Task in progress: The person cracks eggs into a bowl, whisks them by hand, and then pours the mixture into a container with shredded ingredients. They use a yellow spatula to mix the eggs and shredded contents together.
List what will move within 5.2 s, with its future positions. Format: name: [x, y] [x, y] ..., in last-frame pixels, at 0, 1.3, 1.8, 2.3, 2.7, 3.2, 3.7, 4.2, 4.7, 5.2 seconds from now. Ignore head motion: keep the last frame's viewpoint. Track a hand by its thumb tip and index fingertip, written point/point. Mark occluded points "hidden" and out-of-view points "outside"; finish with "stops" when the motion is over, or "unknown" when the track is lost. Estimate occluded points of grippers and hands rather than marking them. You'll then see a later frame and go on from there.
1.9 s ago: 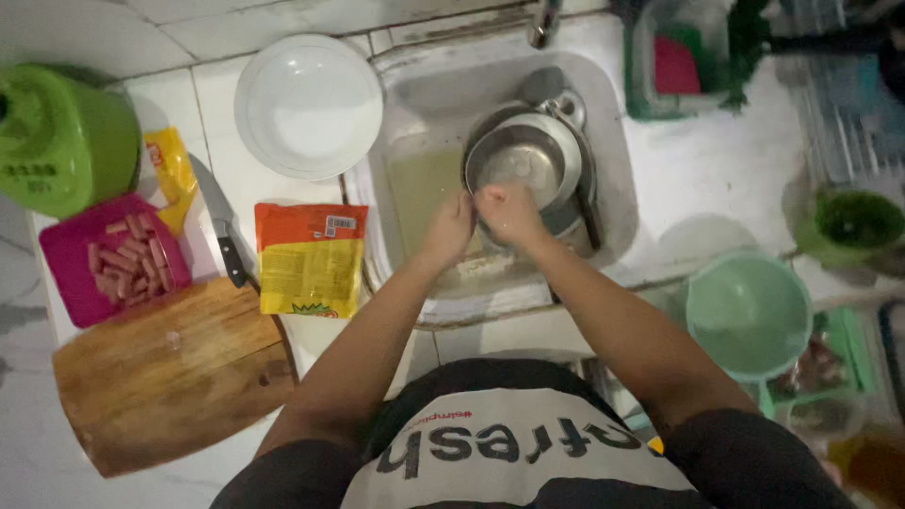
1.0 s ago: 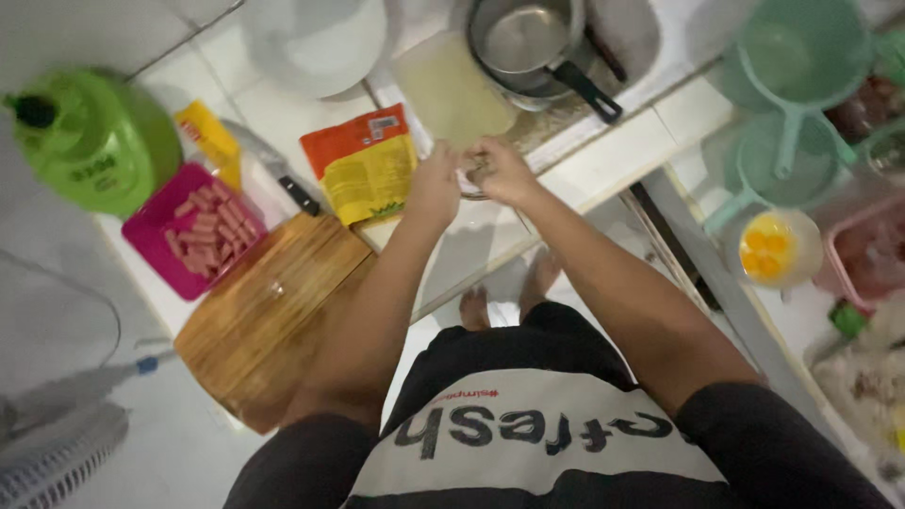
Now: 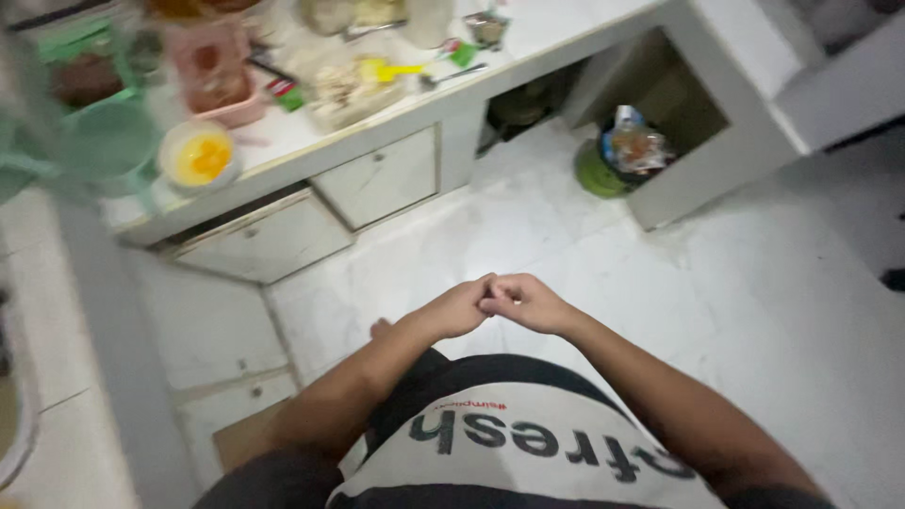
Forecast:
pale yellow cloth: [379, 11] [379, 11] outside outside outside outside outside outside outside outside
left hand: [496, 305]/[501, 296] outside outside outside outside outside outside outside [681, 14]/outside [387, 207]/[375, 212]
right hand: [479, 304]/[504, 305] outside outside outside outside outside outside outside outside outside

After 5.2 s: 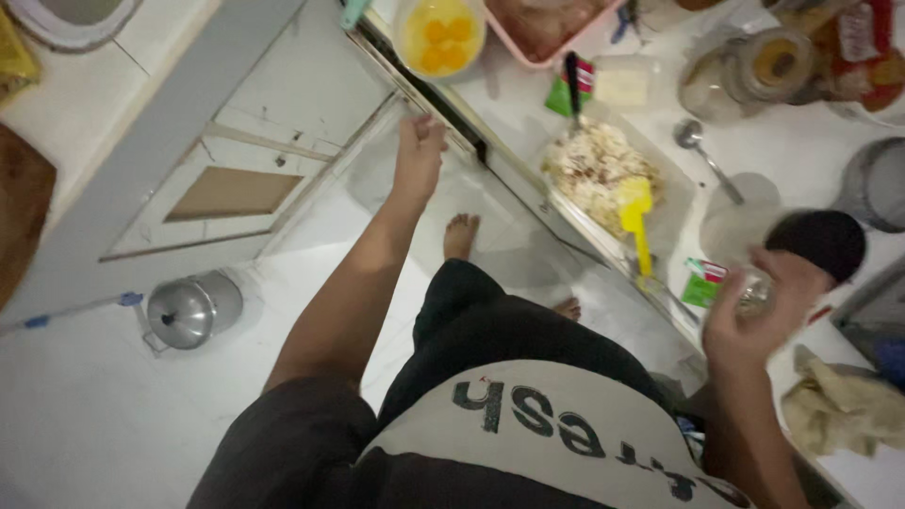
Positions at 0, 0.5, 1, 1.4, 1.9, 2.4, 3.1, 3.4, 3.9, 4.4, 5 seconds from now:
white ceramic bowl: [440, 34] [464, 35] [467, 59] [502, 66] [624, 200] [664, 310] [578, 233] [553, 228] [603, 298] [610, 398] [603, 404]
left hand: [441, 122]/[431, 110] [425, 56]/[420, 43] [425, 81]/[419, 58] [447, 102]/[429, 60] [514, 229]/[513, 125] [532, 326]/[541, 200] [497, 213]/[503, 168] [485, 203]/[498, 161] [507, 253]/[538, 199] [496, 343]/[556, 261] [489, 345]/[551, 267]
right hand: [739, 272]/[754, 259] [587, 178]/[588, 160] [515, 100]/[520, 75] [557, 125]/[564, 79] [680, 285]/[712, 229] [705, 376]/[747, 318] [654, 333]/[679, 296] [666, 360]/[694, 346] [702, 400]/[736, 323] [679, 486]/[737, 389] [669, 498]/[739, 401]

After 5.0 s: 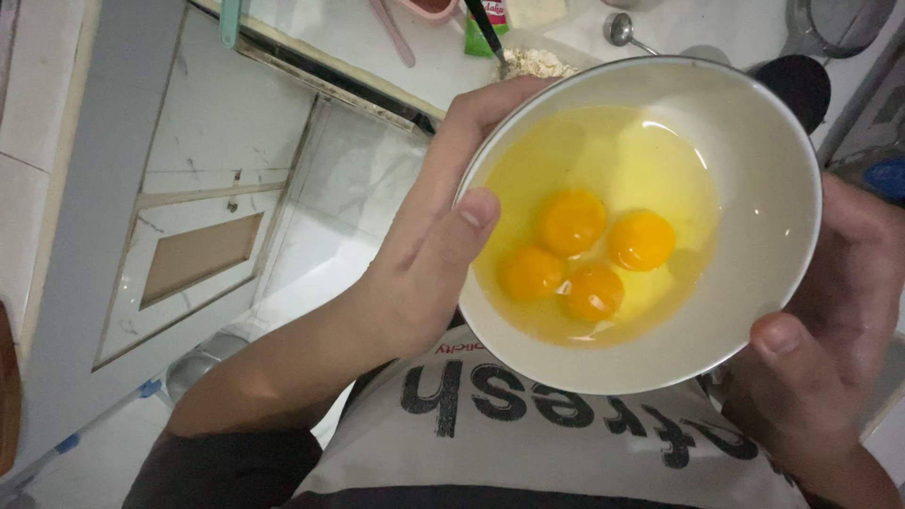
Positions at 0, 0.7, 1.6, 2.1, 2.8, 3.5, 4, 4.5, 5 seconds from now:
white ceramic bowl: [638, 225] [634, 225] [620, 234] [615, 236] [616, 236] [606, 240] stops
left hand: [484, 195]/[531, 109] [489, 188]/[532, 112] [496, 205]/[532, 120] [498, 206]/[538, 113] [499, 207]/[531, 120] [489, 215]/[524, 130] [487, 209]/[518, 130] stops
right hand: [743, 314]/[789, 194] [749, 308]/[786, 202] [706, 278]/[694, 221] [633, 243]/[612, 188] [611, 247]/[607, 208] [578, 251]/[572, 210] [558, 252]/[561, 222] [557, 245]/[569, 223] [547, 251]/[556, 223]

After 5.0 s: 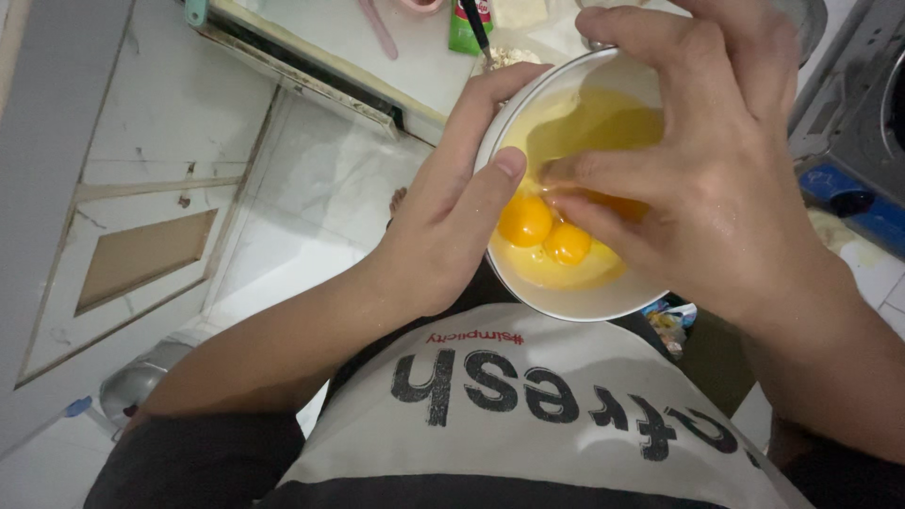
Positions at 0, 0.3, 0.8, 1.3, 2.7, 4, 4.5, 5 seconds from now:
right hand: [560, 208]/[570, 179] [548, 214]/[552, 181] [554, 209]/[561, 182] [639, 215]/[627, 153] [593, 227]/[581, 179] [597, 208]/[609, 177] [603, 212]/[590, 161] [633, 191]/[615, 141]

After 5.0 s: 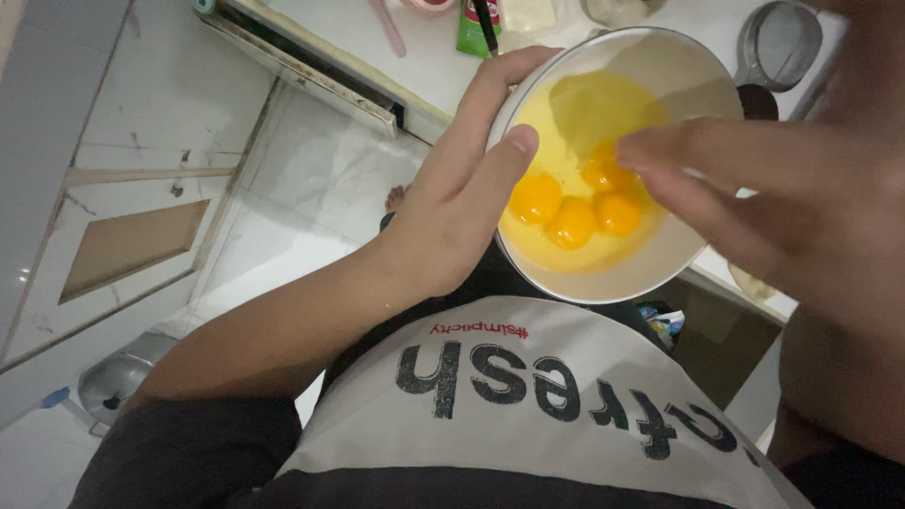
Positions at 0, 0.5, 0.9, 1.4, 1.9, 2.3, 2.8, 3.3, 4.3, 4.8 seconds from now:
white ceramic bowl: [618, 165] [626, 168] [617, 159] [621, 161] [623, 168] [617, 164] [615, 167] [611, 166] [597, 160] [552, 125]
left hand: [529, 133]/[547, 76] [530, 141]/[551, 79] [523, 133]/[545, 71] [526, 135]/[546, 77] [531, 136]/[548, 75] [525, 137]/[546, 77] [526, 137]/[546, 80] [519, 138]/[540, 79] [510, 136]/[529, 78] [482, 114]/[497, 61]
right hand: [647, 182]/[631, 131] [592, 197]/[599, 176] [653, 201]/[634, 153] [618, 212]/[615, 187] [595, 171]/[603, 155] [641, 194]/[619, 133] [619, 180]/[618, 144] [652, 192]/[633, 139] [602, 241]/[597, 212] [620, 134]/[626, 113]

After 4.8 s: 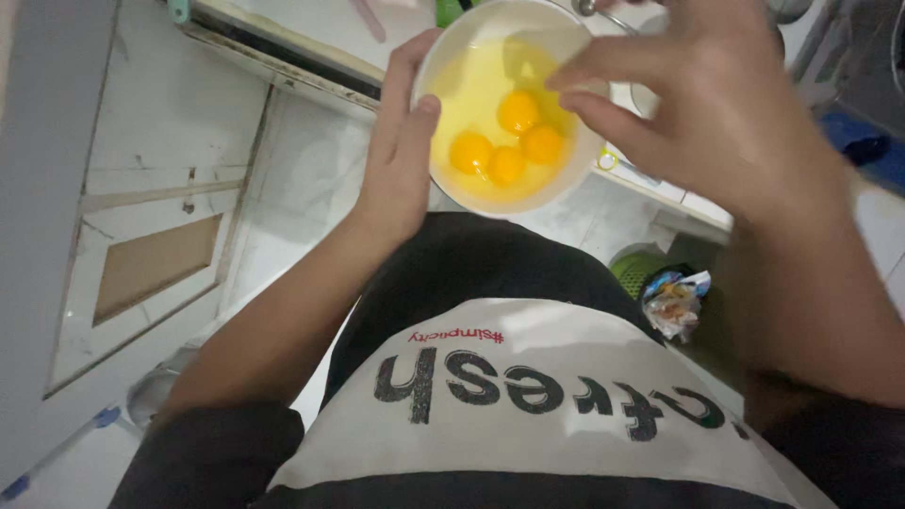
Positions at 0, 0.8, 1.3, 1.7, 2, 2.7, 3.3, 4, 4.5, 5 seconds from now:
white ceramic bowl: [509, 106] [492, 47] [512, 16] outside outside outside outside outside [356, 37] [155, 221]
left hand: [434, 104]/[442, 46] [454, 43]/outside [480, 5]/outside outside outside [535, 25]/outside [535, 8]/outside outside [257, 36]/[268, 13] [87, 299]/[94, 259]
right hand: [576, 107]/[579, 84] [574, 72]/[565, 57] [582, 72]/[575, 67] [583, 77]/[575, 68] [580, 78]/[574, 67] [568, 80]/[555, 30] [571, 78]/[550, 26] [586, 64]/[581, 52] outside [196, 133]/[134, 93]

